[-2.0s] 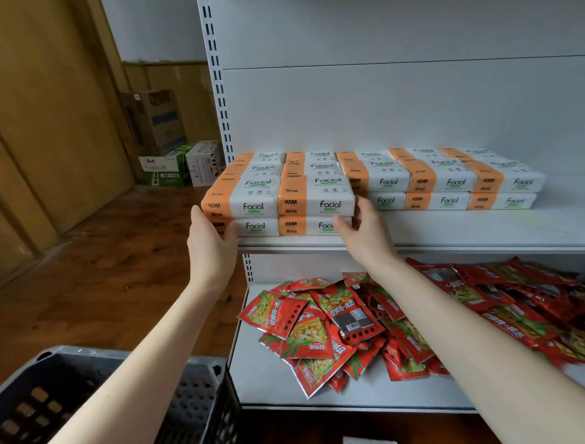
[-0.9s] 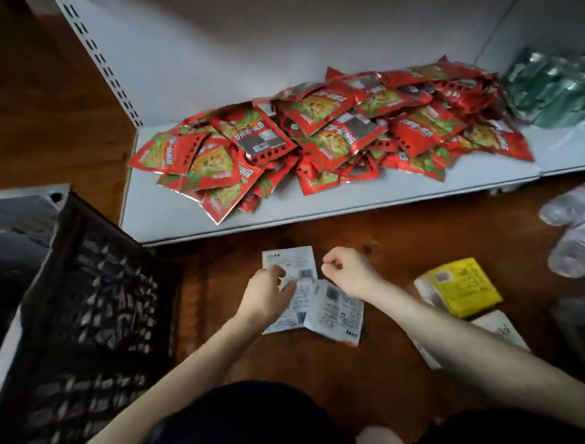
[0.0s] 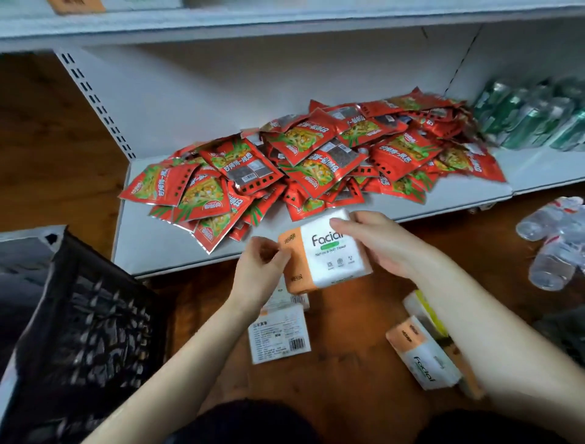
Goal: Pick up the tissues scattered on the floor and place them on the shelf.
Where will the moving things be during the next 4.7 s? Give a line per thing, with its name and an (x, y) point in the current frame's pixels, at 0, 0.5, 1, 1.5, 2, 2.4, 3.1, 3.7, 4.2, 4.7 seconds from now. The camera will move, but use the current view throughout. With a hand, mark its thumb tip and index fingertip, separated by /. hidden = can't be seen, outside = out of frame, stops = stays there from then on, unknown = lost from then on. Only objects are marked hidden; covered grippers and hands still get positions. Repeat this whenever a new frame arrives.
orange and white tissue pack: (324, 251) (299, 129) outside outside outside outside stops
orange and white tissue pack: (279, 334) (279, 334) (279, 334) (279, 334) (279, 334) (279, 334) (284, 333) (294, 249) (304, 153) outside
left hand: (287, 246)/(282, 245) (247, 135)/(241, 141) outside outside outside/(195, 8) (253, 185)/(259, 193) (260, 297)/(256, 307) (272, 217)/(267, 219) (269, 201)/(253, 182) outside
right hand: (328, 223)/(326, 226) (334, 129)/(344, 118) outside outside outside (291, 178)/(285, 176) (300, 299)/(302, 306) (318, 241)/(326, 232) (344, 195)/(355, 169) outside

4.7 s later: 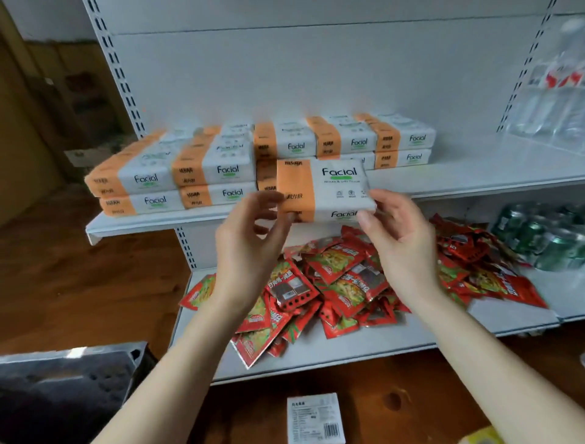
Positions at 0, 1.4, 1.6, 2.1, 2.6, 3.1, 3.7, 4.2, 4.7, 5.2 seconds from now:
orange and white tissue pack: (324, 189) (291, 159) stops
orange and white tissue pack: (314, 419) (314, 419) (314, 419) (314, 418) (321, 413) (338, 378) (399, 223) (374, 178) (361, 169) (371, 177)
left hand: (289, 213)/(286, 201) (312, 261)/(308, 255) (313, 345)/(311, 341) (296, 414)/(291, 414) (290, 383)/(300, 397) (316, 376)/(311, 363) (361, 238)/(353, 220) (349, 185)/(336, 185) (328, 182)/(327, 187) (397, 225)/(393, 227)
right hand: (357, 213)/(366, 192) (331, 257)/(330, 247) (335, 348)/(329, 338) (336, 415)/(342, 401) (350, 388)/(345, 393) (372, 379)/(371, 366) (441, 233)/(447, 215) (406, 178)/(401, 170) (386, 175)/(388, 164) (411, 210)/(413, 195)

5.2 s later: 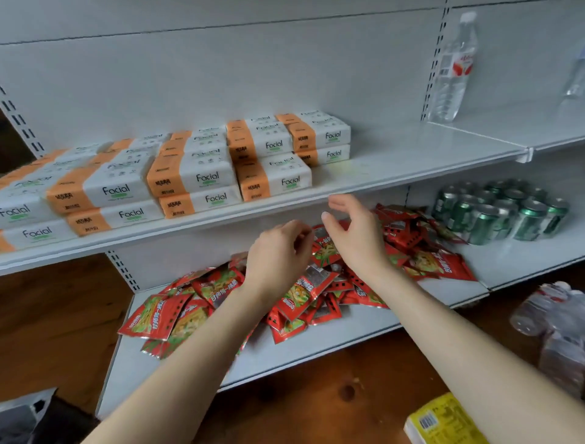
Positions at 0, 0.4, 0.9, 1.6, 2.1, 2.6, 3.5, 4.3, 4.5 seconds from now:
orange and white tissue pack: outside outside outside (366, 296) (281, 145) (270, 154) stops
left hand: (310, 230)/(310, 232) (399, 384)/(396, 380) outside (352, 292)/(325, 268) (270, 175)/(252, 138) (246, 194)/(237, 155) (383, 268)/(377, 254) outside outside
right hand: (324, 212)/(327, 196) (420, 379)/(415, 367) outside (386, 298)/(390, 293) (302, 140)/(315, 133) (306, 144)/(301, 142) (388, 234)/(382, 231) outside outside

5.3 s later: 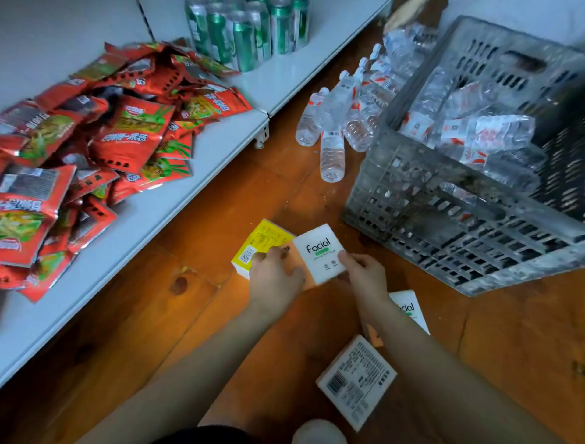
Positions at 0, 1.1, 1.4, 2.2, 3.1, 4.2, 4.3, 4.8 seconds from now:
orange and white tissue pack: (313, 257) outside outside outside stops
orange and white tissue pack: (402, 316) hidden hidden hidden (406, 314) (255, 182) (199, 139) hidden
left hand: (297, 265)/(282, 247) outside outside outside (403, 312)/(398, 294) (227, 196)/(216, 184) (180, 171)/(151, 140) unknown
right hand: (339, 254)/(340, 254) outside outside outside (420, 306)/(418, 297) (295, 196)/(301, 186) (255, 152)/(259, 138) outside

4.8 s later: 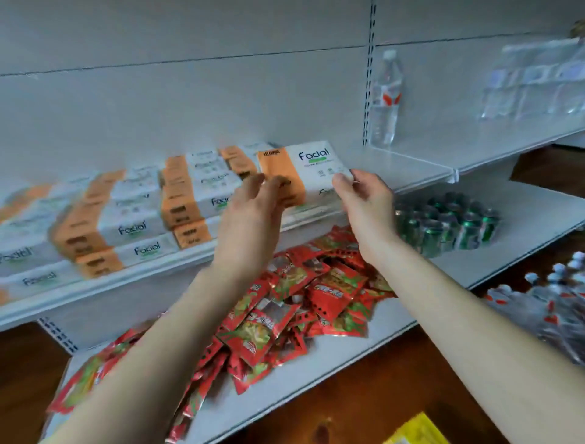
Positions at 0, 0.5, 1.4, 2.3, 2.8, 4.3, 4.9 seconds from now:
orange and white tissue pack: (303, 172) (280, 177) (274, 176) stops
orange and white tissue pack: hidden hidden hidden outside outside (39, 195) (55, 202)
left hand: (277, 204)/(278, 182) (250, 219)/(249, 187) (384, 310)/(382, 287) outside outside/(424, 423) outside outside
right hand: (335, 175)/(338, 170) (313, 167)/(309, 180) (377, 272)/(370, 271) outside outside outside outside/(2, 180)

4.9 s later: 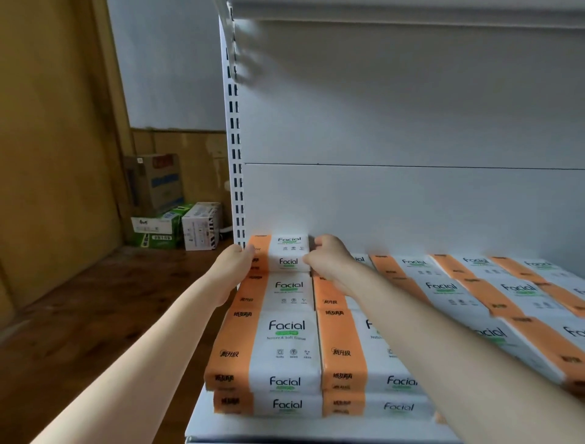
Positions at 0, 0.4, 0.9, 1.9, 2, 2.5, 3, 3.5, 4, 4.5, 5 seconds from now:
orange and white tissue pack: (279, 252) (263, 239) stops
orange and white tissue pack: hidden hidden hidden hidden hidden hidden hidden hidden outside (437, 228) (348, 243)
left hand: (253, 243)/(255, 253) (328, 249)/(324, 246) outside unknown
right hand: (308, 257)/(309, 250) (346, 258)/(330, 242) outside unknown

